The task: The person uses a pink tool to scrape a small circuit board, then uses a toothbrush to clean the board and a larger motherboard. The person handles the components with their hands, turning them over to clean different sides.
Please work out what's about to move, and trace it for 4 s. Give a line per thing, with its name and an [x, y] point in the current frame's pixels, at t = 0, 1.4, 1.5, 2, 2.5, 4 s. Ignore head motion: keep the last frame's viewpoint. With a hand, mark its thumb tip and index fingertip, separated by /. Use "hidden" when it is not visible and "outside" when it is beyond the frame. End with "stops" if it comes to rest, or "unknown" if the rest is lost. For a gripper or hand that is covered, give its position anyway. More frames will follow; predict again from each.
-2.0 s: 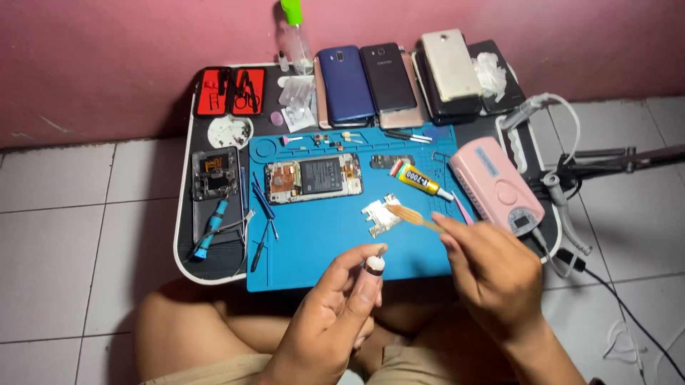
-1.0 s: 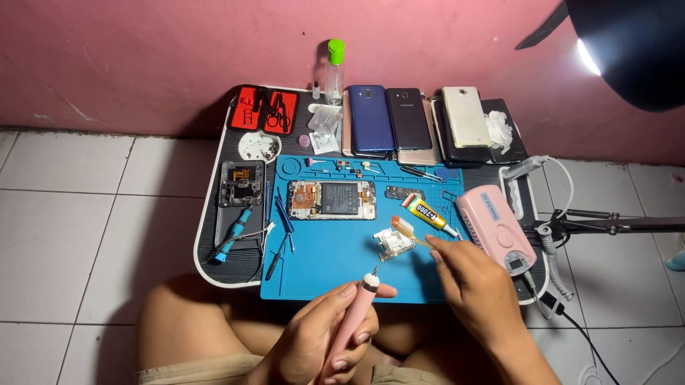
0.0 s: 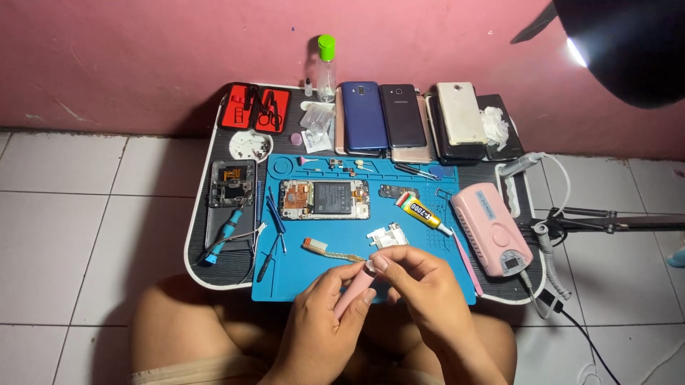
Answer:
pink rotary pen tool: [352, 293] [317, 306] [326, 309] [393, 297] [416, 284] [279, 159]
left hand: [368, 294]/[363, 267] [321, 306]/[322, 262] [330, 302]/[338, 268] [290, 255]/[282, 220] [302, 136]/[295, 120] [301, 166]/[295, 158]
right hand: [377, 259]/[370, 264] [400, 274]/[398, 271] [376, 325]/[369, 314] [416, 322]/[399, 324] [430, 305]/[420, 306] [345, 287]/[360, 238]

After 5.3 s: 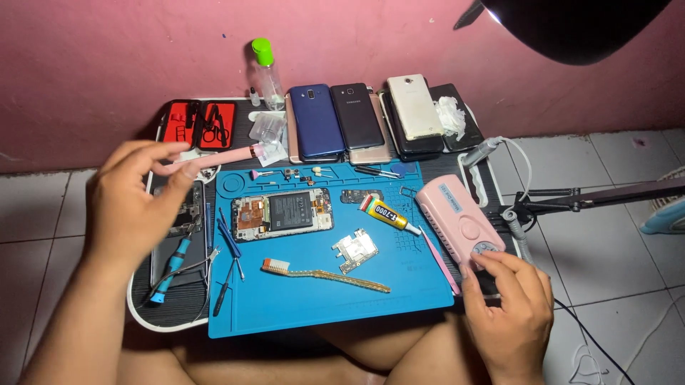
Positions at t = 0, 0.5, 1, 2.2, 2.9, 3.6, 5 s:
pink rotary pen tool: [209, 160] [194, 168] stops
orange toothbrush: [325, 275] [325, 275] [315, 276] [385, 221] [362, 270] [391, 227] [379, 231]
clear bottle with green cap: [268, 75] [268, 75] [268, 75] [256, 59] [321, 225] [277, 165] [260, 78]
phone motherboard with silver shields: [354, 249] [354, 249] [354, 249] [354, 249] [354, 249] [354, 249] [340, 259]
right hand: [470, 265]/[477, 257] [450, 247]/[460, 219] [337, 292]/[345, 271] [396, 242]/[379, 247] [375, 285]/[364, 264] [406, 250]/[409, 276] [334, 296]/[361, 242]

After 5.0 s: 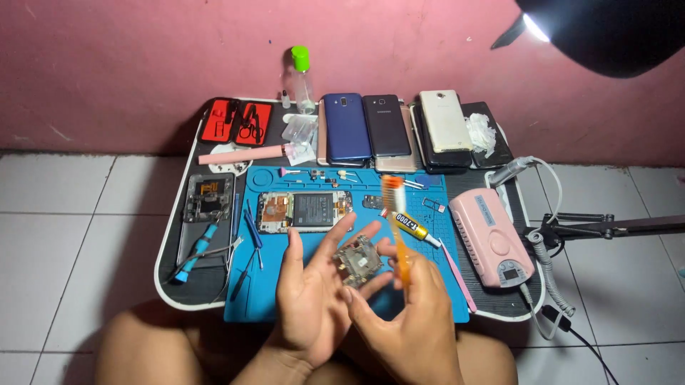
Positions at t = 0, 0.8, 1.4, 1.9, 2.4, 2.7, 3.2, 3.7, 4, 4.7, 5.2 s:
orange toothbrush: [399, 235] [384, 286] [394, 271] [394, 274] [369, 286] [392, 274] [404, 291] [388, 296] [405, 275] [403, 280] [402, 290]
left hand: [290, 232]/[356, 215] [300, 225]/[371, 221] [299, 228]/[375, 223] [303, 222]/[378, 223] [305, 218]/[382, 229] [302, 217]/[383, 229] [291, 219]/[374, 216] [302, 219]/[381, 222] [308, 221]/[383, 225] [309, 219]/[383, 231] [303, 211]/[379, 220]
right hand: [348, 294]/[380, 245] [407, 318]/[396, 294] [412, 301]/[405, 278] [409, 304]/[402, 278] [392, 317]/[381, 289] [410, 300]/[406, 279] [419, 322]/[417, 298] [404, 324]/[399, 300] [420, 301]/[417, 279] [417, 306]/[414, 282] [418, 320]/[413, 294]

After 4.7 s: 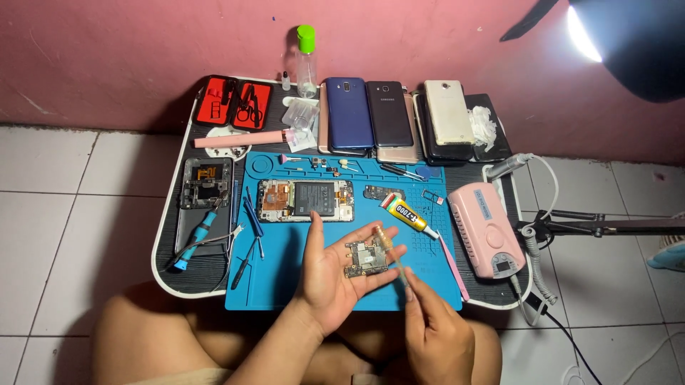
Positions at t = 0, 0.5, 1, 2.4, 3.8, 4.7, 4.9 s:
orange toothbrush: [400, 269] [399, 280] [393, 293] [406, 261] [405, 260] [406, 260] [425, 236]
phone motherboard with silver shields: [366, 256] [361, 248] [363, 250] [299, 218] [316, 198] stops
left hand: [312, 211]/[383, 222] [306, 202]/[379, 212] [305, 209]/[380, 215] [299, 214]/[294, 182] outside [339, 303]/[336, 278] [360, 208]/[360, 188]
right hand: [412, 294]/[410, 272] [413, 308]/[409, 284] [407, 316]/[399, 293] [410, 310]/[418, 297] [420, 265]/[424, 272] [419, 271]/[416, 267] [437, 254]/[434, 239]

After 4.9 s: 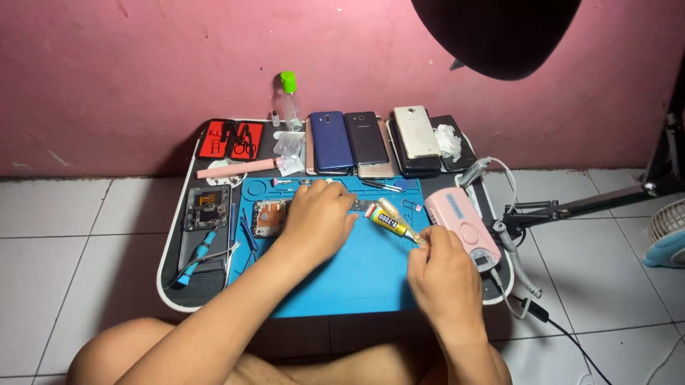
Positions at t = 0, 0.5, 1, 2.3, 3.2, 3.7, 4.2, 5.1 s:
orange toothbrush: [413, 234] [412, 212] [429, 205] [395, 222] [374, 228] [361, 239] stops
small dark circuit board: [363, 205] [368, 202] [366, 221] [369, 239] [340, 231] [331, 238] [338, 234] [335, 244]
left hand: [355, 217]/[353, 198] [358, 212]/[351, 198] [348, 219]/[349, 203] [318, 217]/[371, 190] [330, 200]/[356, 204] [300, 191]/[362, 208] [285, 192]/[361, 206] [286, 199]/[357, 206]
right hand: [426, 251]/[424, 239] [411, 227]/[419, 228] [397, 224]/[388, 226] [366, 255]/[378, 244] [386, 250]/[383, 229] [382, 270]/[373, 243] [381, 275]/[372, 249] [382, 269]/[373, 245]

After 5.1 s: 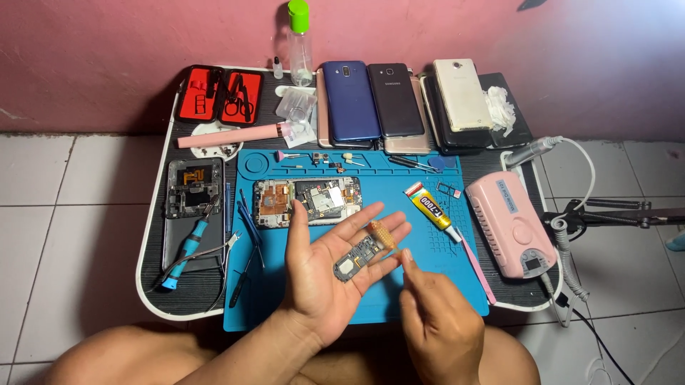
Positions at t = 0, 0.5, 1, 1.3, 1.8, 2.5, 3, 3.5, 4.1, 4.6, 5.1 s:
orange toothbrush: [402, 260] [404, 261] [377, 288] [390, 271] [444, 256] [401, 195] [415, 211] [421, 176] [421, 176] [421, 176] hidden
phone motherboard with silver shields: [323, 197] [323, 197] [323, 197] [323, 197] [323, 197] [321, 201] [335, 197] [431, 220] [428, 218] [420, 221] [436, 233]
small dark circuit board: [359, 258] [363, 259] [355, 252] [356, 251] [374, 270] [382, 219] [387, 215] hidden hidden hidden hidden
left hand: [294, 201]/[385, 205] [299, 202]/[390, 209] [290, 198]/[379, 198] [288, 198]/[376, 198] [310, 209]/[392, 217] [332, 227]/[316, 159] [330, 221]/[332, 155] [426, 247]/[396, 134] [426, 241]/[371, 138] [433, 245]/[413, 145] [428, 230]/[452, 190]
right hand: [414, 284]/[406, 257] [415, 286]/[408, 256] [387, 310]/[380, 280] [398, 292]/[390, 263] [441, 265]/[444, 243] [397, 207]/[408, 180] [415, 225]/[425, 205] [458, 233]/[448, 195] [458, 232]/[446, 200] [420, 236]/[390, 241] [456, 222]/[413, 197]

